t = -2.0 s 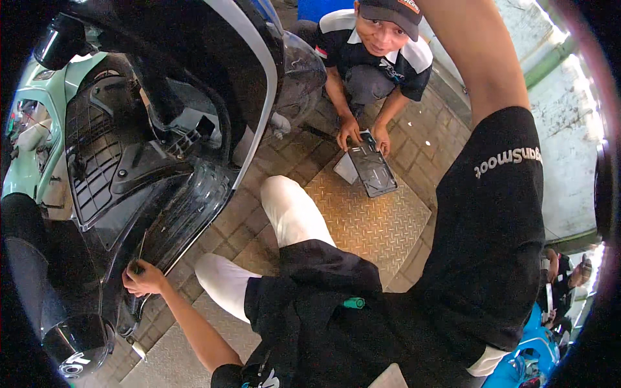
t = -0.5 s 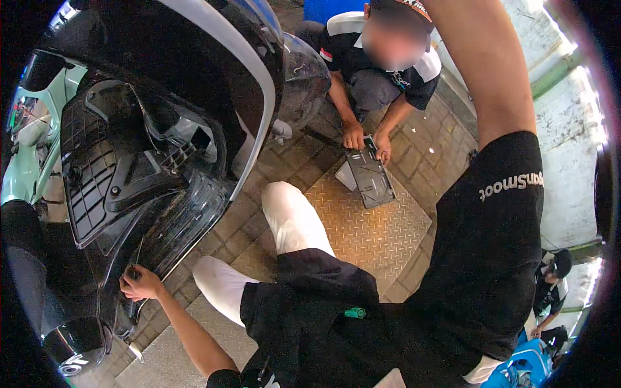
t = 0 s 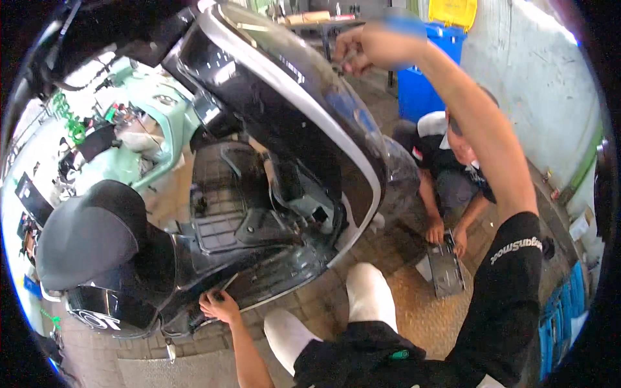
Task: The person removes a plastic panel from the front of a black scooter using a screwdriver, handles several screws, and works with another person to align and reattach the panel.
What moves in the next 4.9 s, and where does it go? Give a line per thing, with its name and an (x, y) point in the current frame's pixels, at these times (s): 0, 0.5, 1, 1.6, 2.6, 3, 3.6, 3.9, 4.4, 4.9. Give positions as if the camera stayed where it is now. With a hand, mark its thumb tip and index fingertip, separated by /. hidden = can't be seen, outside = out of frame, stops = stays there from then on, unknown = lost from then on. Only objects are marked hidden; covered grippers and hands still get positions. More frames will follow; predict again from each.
small metal screws: hidden hidden (364, 301) (350, 113) (352, 91) (303, 71) (301, 68) (302, 70) (297, 66) (312, 74)
left hand: (219, 294)/(214, 295) (230, 304)/(225, 302) (384, 298)/(374, 290) (327, 123)/(345, 115) (344, 96)/(340, 98) (283, 68)/(286, 69) (284, 68)/(294, 60) (289, 72)/(302, 63) (283, 64)/(295, 58) (290, 72)/(309, 68)
right hand: (340, 69)/(336, 66) (331, 75)/(337, 82) (346, 82)/(353, 94) (346, 90)/(358, 101) (365, 84)/(366, 85) (301, 57)/(311, 71) (289, 86)/(306, 95) (305, 108)/(308, 108) (313, 112)/(311, 115) (307, 104)/(297, 107)

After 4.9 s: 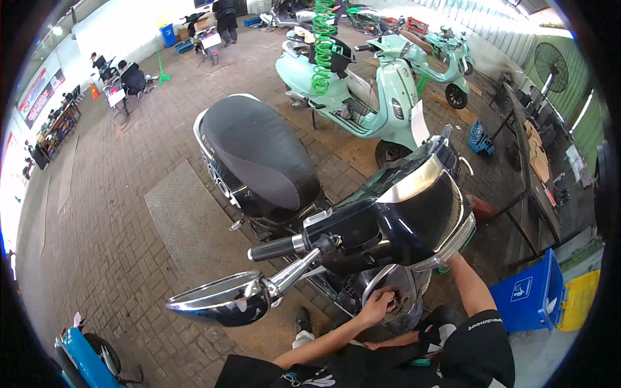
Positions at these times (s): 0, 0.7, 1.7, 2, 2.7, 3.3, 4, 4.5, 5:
small metal screws: (391, 302) (269, 325) (269, 338) (268, 346) (268, 339) stops
left hand: (393, 292)/(396, 298) (266, 318)/(273, 324) (264, 333)/(272, 336) stops

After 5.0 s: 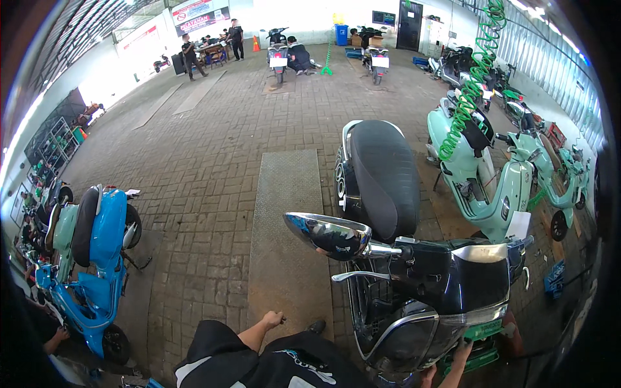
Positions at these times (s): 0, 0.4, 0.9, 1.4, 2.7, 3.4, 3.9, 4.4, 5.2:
small metal screws: (283, 319) (283, 318) (276, 318) (275, 311) (243, 185) (286, 171) (333, 252) hidden hidden
left hand: (281, 313)/(283, 319) (282, 312)/(284, 319) (274, 311)/(277, 318) (277, 303)/(280, 311) (241, 183)/(241, 185) (288, 170)/(289, 171) (332, 253)/(335, 252) (356, 283)/(362, 285) (258, 247)/(259, 245)
right hand: (464, 339)/(467, 335) (462, 336)/(458, 336) (456, 334)/(457, 336) (448, 364)/(443, 361) (278, 187)/(279, 189) (287, 224)/(288, 227) (343, 286)/(344, 291) (349, 296)/(358, 296) (245, 339)/(251, 344)

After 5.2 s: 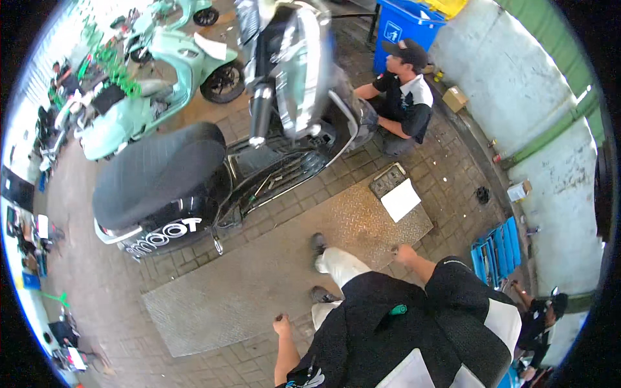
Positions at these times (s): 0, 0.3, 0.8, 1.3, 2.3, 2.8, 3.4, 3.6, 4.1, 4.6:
left hand: (285, 310)/(281, 312) (284, 260)/(280, 260) (330, 124)/(311, 124) (319, 79)/(291, 75) (307, 66)/(288, 71) (298, 69)/(284, 79) (299, 68)/(289, 79) stops
right hand: (393, 258)/(393, 251) (384, 211)/(384, 209) (385, 152)/(384, 152) (327, 69)/(321, 60) (292, 56)/(280, 54) (295, 55)/(287, 51) stops

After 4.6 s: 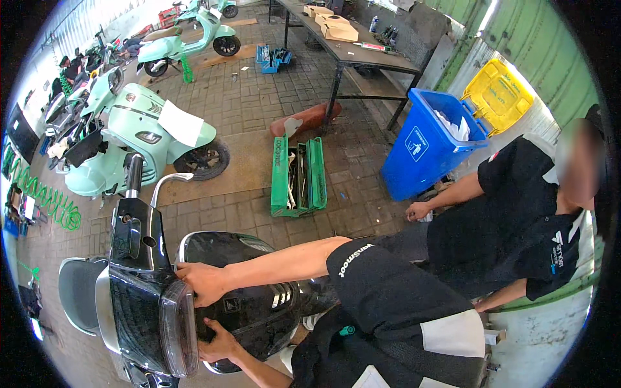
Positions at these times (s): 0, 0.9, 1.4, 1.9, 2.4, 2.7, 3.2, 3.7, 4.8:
left hand: (201, 318)/(188, 331) (219, 305)/(185, 312) (205, 291)/(179, 291) (210, 285)/(188, 286) (211, 281)/(191, 285) (214, 280)/(194, 285) (236, 298)/(197, 296) (236, 331)/(199, 317) (218, 326)/(192, 313)
right hand: (192, 305)/(185, 294) (192, 300)/(186, 286) (175, 297)/(172, 286) (186, 292)/(181, 266) (189, 289)/(189, 268) (183, 277)/(183, 261) (233, 279)/(235, 265) (379, 333)/(384, 333) (367, 365)/(371, 362)

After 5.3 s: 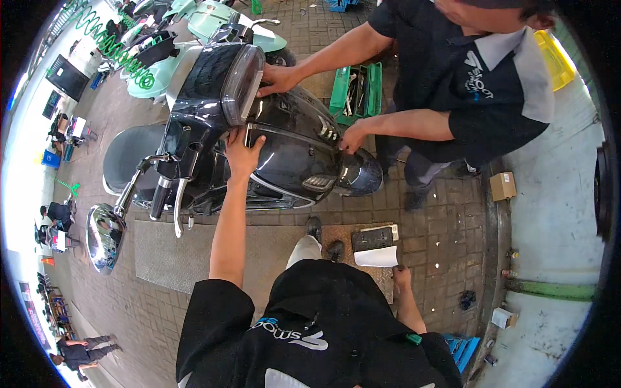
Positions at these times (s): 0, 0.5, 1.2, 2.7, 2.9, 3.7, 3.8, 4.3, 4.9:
left hand: (263, 138)/(244, 124) (262, 138)/(236, 127) stops

